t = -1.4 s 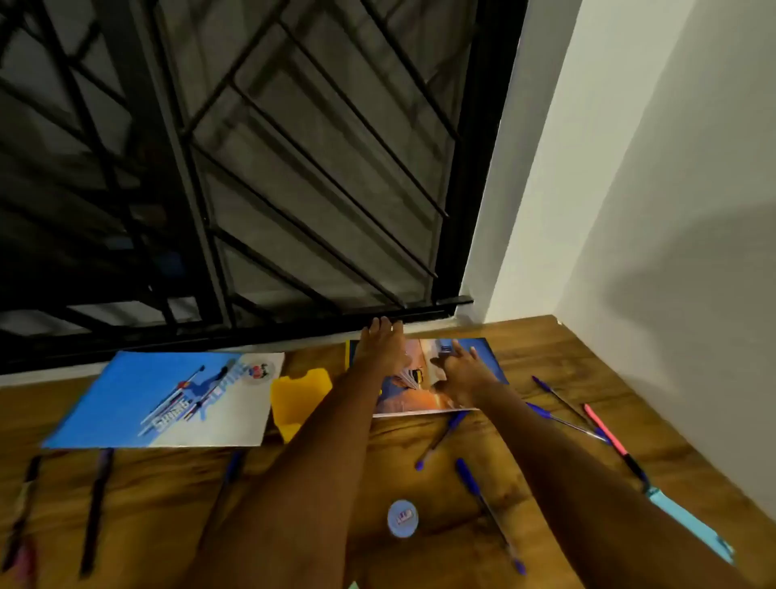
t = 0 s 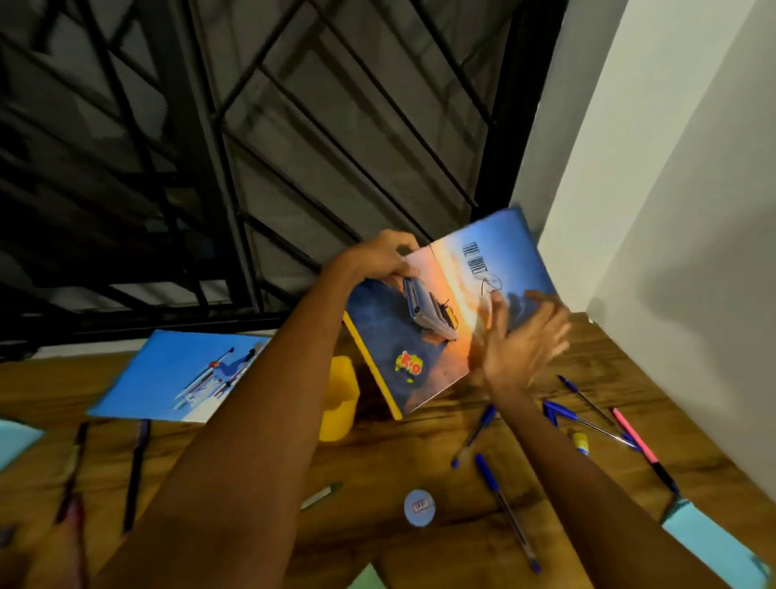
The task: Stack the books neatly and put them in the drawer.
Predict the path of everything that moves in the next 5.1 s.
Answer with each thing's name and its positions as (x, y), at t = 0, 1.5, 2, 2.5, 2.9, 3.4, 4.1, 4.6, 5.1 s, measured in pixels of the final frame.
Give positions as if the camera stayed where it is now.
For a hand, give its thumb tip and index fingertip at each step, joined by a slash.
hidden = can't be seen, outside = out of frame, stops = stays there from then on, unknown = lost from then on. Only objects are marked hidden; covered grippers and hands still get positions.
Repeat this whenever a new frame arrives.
notebook with sunset car cover: (446, 310) (91, 345) (17, 358) outside outside outside outside outside outside
blue and white Alpine skiing notebook: (182, 376) (240, 380) (192, 351) (28, 309) outside outside outside outside outside
left hand: (413, 273)/(418, 263) (31, 372)/(24, 333) outside outside outside outside outside outside outside
right hand: (503, 291)/(524, 299) (242, 376)/(251, 343) (223, 322)/(223, 310) (142, 293)/(155, 278) outside/(14, 326) outside/(3, 346) (1, 498)/(10, 507) outside outside

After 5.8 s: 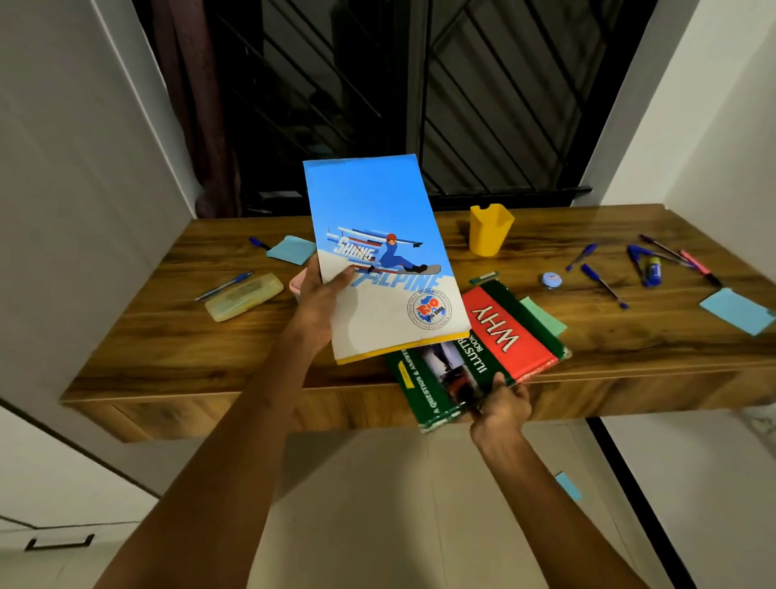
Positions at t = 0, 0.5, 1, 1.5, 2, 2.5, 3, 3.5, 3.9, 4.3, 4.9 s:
notebook with sunset car cover: (403, 347) (412, 352) (460, 346) (511, 340) (542, 340) (687, 388) (679, 354) (655, 367) (664, 361) stops
blue and white Alpine skiing notebook: (382, 255) (415, 260) (547, 170) (586, 194) (559, 174) (634, 208) (617, 218) (589, 252) stops
green and red Book of Why: (479, 352) (593, 226) (549, 276) (567, 279) (581, 269) (655, 300) (644, 289) (619, 312) (633, 306) stops
wooden desk drawer: (643, 391) (643, 391) (643, 391) (643, 391) (643, 391) (643, 391) (643, 391) (643, 391) (643, 391) (693, 389) (655, 415)
left hand: (357, 268)/(340, 253) (394, 257)/(383, 238) (477, 246)/(494, 258) (512, 262)/(521, 266) (550, 272)/(534, 243) (648, 298)/(626, 281) (625, 298)/(603, 293) (614, 309)/(585, 306) (618, 310)/(585, 311) (629, 371)/(602, 363) (594, 374)/(597, 347)
right hand: (492, 375)/(499, 367) (592, 109)/(614, 136) (468, 250)/(471, 237) (480, 234)/(478, 223) (615, 201)/(650, 207) (709, 264)/(699, 277) (684, 254)/(686, 272) (644, 292)/(650, 298) (751, 313)/(741, 329) (661, 403)/(608, 405) (667, 422)/(611, 422)

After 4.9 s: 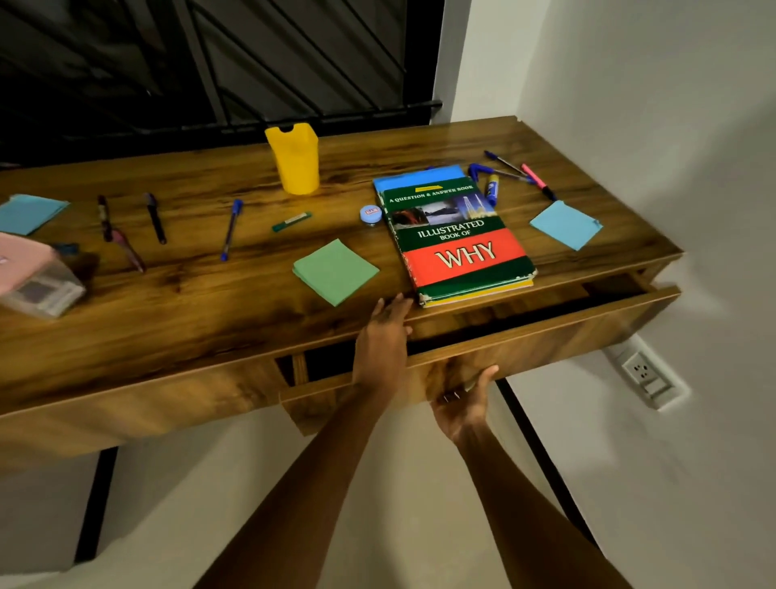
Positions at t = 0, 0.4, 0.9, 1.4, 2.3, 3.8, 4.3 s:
notebook with sunset car cover: (479, 295) (479, 295) (479, 295) (479, 295) (480, 298) (636, 535) (481, 517)
blue and white Alpine skiing notebook: (418, 177) (418, 177) (418, 177) (418, 177) (420, 174) hidden (392, 346)
green and red Book of Why: (455, 237) (455, 237) (455, 237) (455, 237) (456, 237) (582, 476) (439, 439)
wooden desk drawer: (491, 352) (490, 358) (516, 411) (548, 454) (525, 446) stops
left hand: (402, 324)/(405, 290) (413, 383)/(413, 363) (457, 499)/(439, 468) (487, 484)/(476, 457) (422, 226)/(421, 238) (508, 488)/(485, 475) (387, 469)/(385, 467)
right hand: (491, 361)/(451, 367) (505, 394)/(499, 332) (519, 481)/(510, 460) outside/(566, 555) (486, 209)/(496, 233) (591, 432)/(629, 446) (477, 410)/(483, 413)

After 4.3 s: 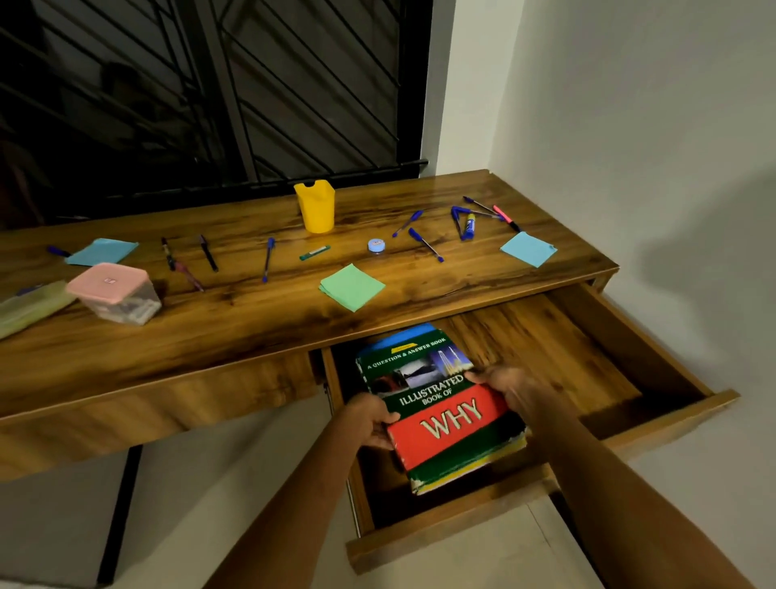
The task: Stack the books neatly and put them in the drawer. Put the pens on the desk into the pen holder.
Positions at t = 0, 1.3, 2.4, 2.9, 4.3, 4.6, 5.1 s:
blue and white Alpine skiing notebook: (398, 336) (377, 354) hidden hidden hidden hidden hidden
green and red Book of Why: (436, 401) (403, 423) hidden hidden hidden hidden hidden
wooden desk drawer: (533, 437) (521, 431) (476, 339) (482, 332) hidden hidden hidden
blue-capped ballpoint pen: (268, 260) (268, 260) (268, 260) (268, 260) hidden (295, 141) (306, 169)
small green pencil lead case: (314, 253) (314, 253) (314, 253) (314, 253) (301, 251) (307, 186) (314, 193)
left hand: (398, 425)/(397, 424) (461, 534)/(451, 477) (389, 334)/(387, 293) (392, 327)/(390, 328) (283, 215)/(277, 211) (291, 130)/(285, 121) (305, 172)/(302, 165)
right hand: (464, 382)/(470, 386) (505, 489)/(516, 458) (433, 345)/(419, 293) (428, 347)/(421, 310) (304, 248)/(300, 246) (314, 178)/(310, 166) (316, 184)/(314, 188)

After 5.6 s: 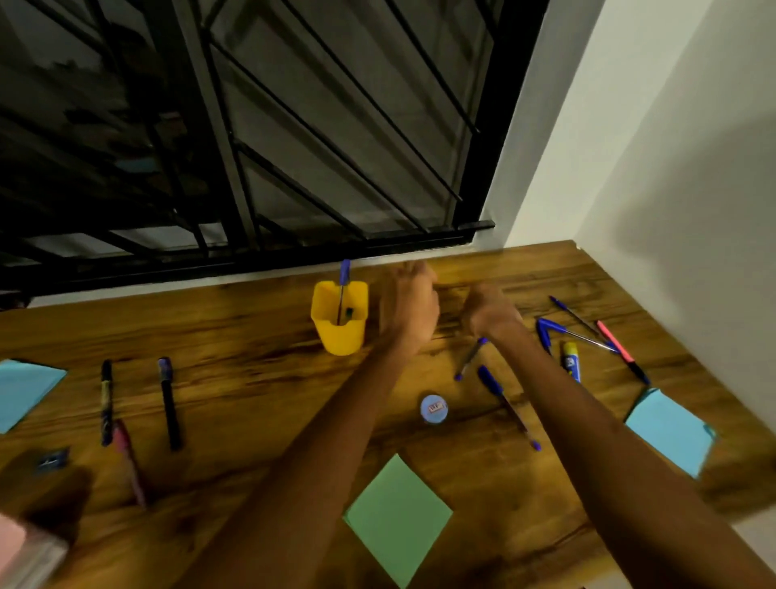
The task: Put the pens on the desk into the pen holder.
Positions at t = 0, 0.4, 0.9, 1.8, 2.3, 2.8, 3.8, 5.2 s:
blue-capped ballpoint pen: (470, 358) (485, 346) (432, 299) (337, 300) hidden hidden hidden hidden
blue-capped ballpoint pen: (508, 407) (518, 418) (451, 341) (344, 293) hidden hidden hidden hidden
pink pen: (131, 463) (131, 463) (131, 463) (131, 463) hidden hidden (318, 299) hidden
black pen with dark blue cap: (170, 403) (170, 403) (170, 403) (170, 403) (170, 403) (204, 389) (332, 293) hidden
black and yellow pen: (107, 402) (107, 402) (107, 402) (107, 402) (107, 402) (107, 402) (107, 402) (140, 390)
left hand: (429, 285)/(430, 273) (480, 367)/(470, 363) (447, 336)/(449, 325) (314, 280)/(311, 275) (190, 392)/(138, 420) (178, 394)/(147, 389) (297, 281)/(293, 268) outside
right hand: (466, 324)/(466, 315) (495, 380)/(490, 373) (455, 315)/(449, 323) (349, 273)/(348, 251) (191, 369)/(193, 361) (203, 378)/(207, 379) (344, 271)/(343, 268) (129, 375)/(130, 377)

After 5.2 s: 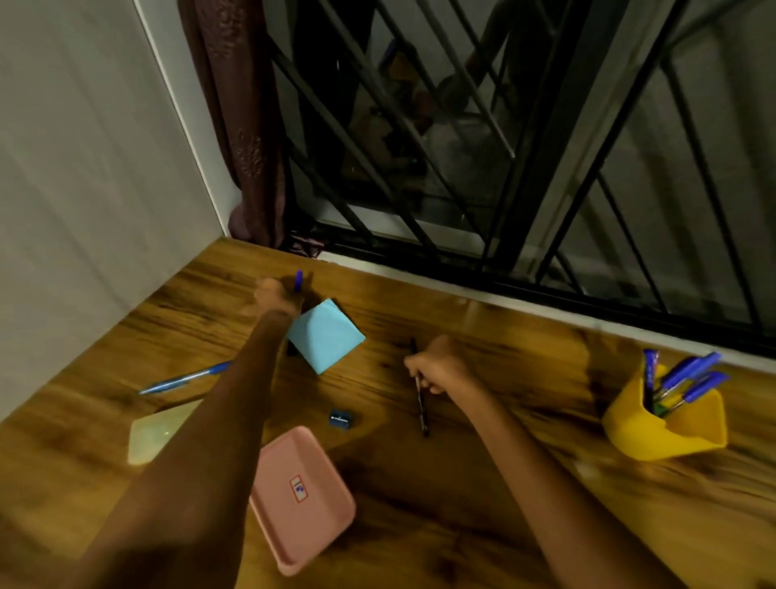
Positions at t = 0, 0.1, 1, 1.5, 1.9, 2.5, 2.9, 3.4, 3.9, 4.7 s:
black and yellow pen: (420, 389) (435, 384) (727, 379) hidden hidden hidden hidden hidden hidden hidden
dark pen with blue cap: (297, 289) (319, 270) (700, 352) hidden hidden hidden hidden hidden hidden hidden
light blue pen: (188, 378) (188, 378) (188, 378) (188, 378) (188, 378) (189, 390) (573, 288) hidden hidden hidden
left hand: (305, 294)/(288, 297) (313, 282)/(305, 272) (693, 362)/(691, 342) (590, 363)/(598, 344) (267, 372)/(266, 351) (242, 367)/(235, 344) (576, 269)/(572, 257) (761, 381)/(737, 342) outside outside
right hand: (411, 368)/(415, 371) (432, 363)/(432, 364) (750, 363)/(751, 363) (684, 351)/(678, 347) (428, 356)/(422, 366) (372, 374)/(364, 384) (557, 396)/(554, 412) outside outside outside

